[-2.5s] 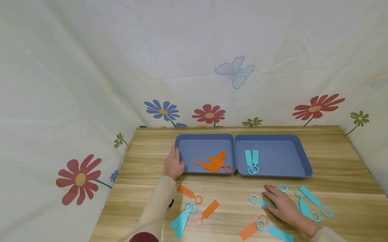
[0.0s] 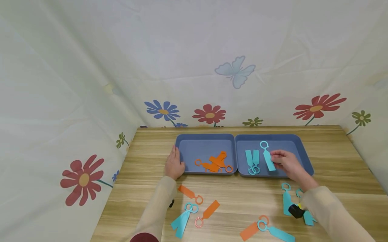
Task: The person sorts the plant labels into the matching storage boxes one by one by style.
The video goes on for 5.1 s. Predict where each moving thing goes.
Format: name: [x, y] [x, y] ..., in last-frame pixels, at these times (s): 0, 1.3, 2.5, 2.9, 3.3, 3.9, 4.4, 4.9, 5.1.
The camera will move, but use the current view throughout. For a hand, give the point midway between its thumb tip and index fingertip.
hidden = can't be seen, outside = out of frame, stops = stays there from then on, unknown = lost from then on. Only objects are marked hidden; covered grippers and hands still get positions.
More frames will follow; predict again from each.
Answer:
teal plant label with ring: [277, 233] [277, 233] [277, 233] [277, 233] [277, 233] [275, 232] [275, 226] [275, 214] [275, 208]
right hand: [264, 155] [261, 160] [262, 158] [255, 174] [255, 194] [263, 214] [265, 210] [266, 208] [267, 207]

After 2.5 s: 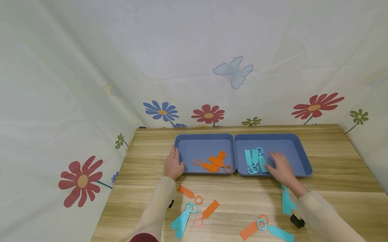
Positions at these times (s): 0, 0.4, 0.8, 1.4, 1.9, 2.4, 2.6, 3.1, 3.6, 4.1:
teal plant label with ring: [276, 231] [276, 231] [276, 231] [274, 231] [274, 225] [274, 213] [274, 207] [273, 205] [277, 209] [275, 207]
right hand: [261, 158] [254, 174] [254, 193] [262, 213] [264, 210] [266, 208] [267, 206] [267, 204] [269, 203] [266, 199]

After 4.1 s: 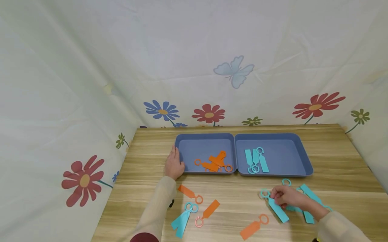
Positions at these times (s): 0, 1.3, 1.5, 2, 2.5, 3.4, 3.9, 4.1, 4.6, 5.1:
teal plant label with ring: [276, 207] [272, 164] [273, 160] [270, 160] stops
right hand: [267, 199] [267, 159] [268, 156] [267, 155] [266, 157] [268, 159] [269, 158] [268, 156] [270, 154] [269, 169]

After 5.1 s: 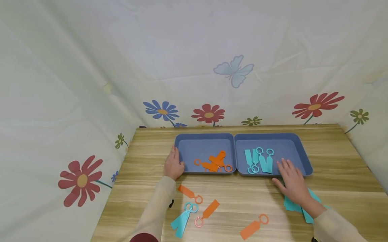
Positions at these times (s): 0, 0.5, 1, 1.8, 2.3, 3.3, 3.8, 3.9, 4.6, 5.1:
teal plant label with ring: [288, 200] [288, 200] [288, 200] [289, 194] [286, 191] [278, 178] [275, 159] [276, 156] [277, 158] [279, 160]
right hand: [269, 169] [273, 183] [278, 188] [279, 191] [282, 192] [273, 177] [273, 159] [273, 156] [275, 159] [277, 161]

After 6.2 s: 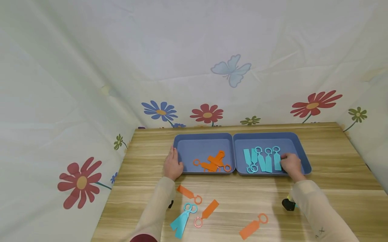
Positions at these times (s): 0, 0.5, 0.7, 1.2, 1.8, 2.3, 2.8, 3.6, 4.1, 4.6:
right hand: [276, 159] [276, 159] [276, 159] [276, 154] [286, 164] [301, 173] [302, 186] [303, 192] stops

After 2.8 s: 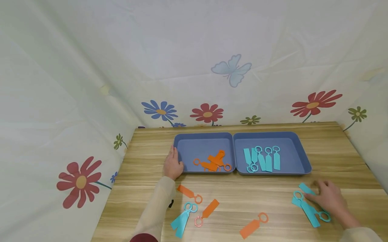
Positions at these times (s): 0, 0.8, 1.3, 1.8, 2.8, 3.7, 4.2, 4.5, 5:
teal plant label with ring: [311, 196] [312, 197] [315, 199] [314, 195] [302, 165] [289, 156] [284, 159] stops
right hand: [302, 186] [303, 191] [306, 191] [306, 190] [297, 161] [284, 150] [280, 154] stops

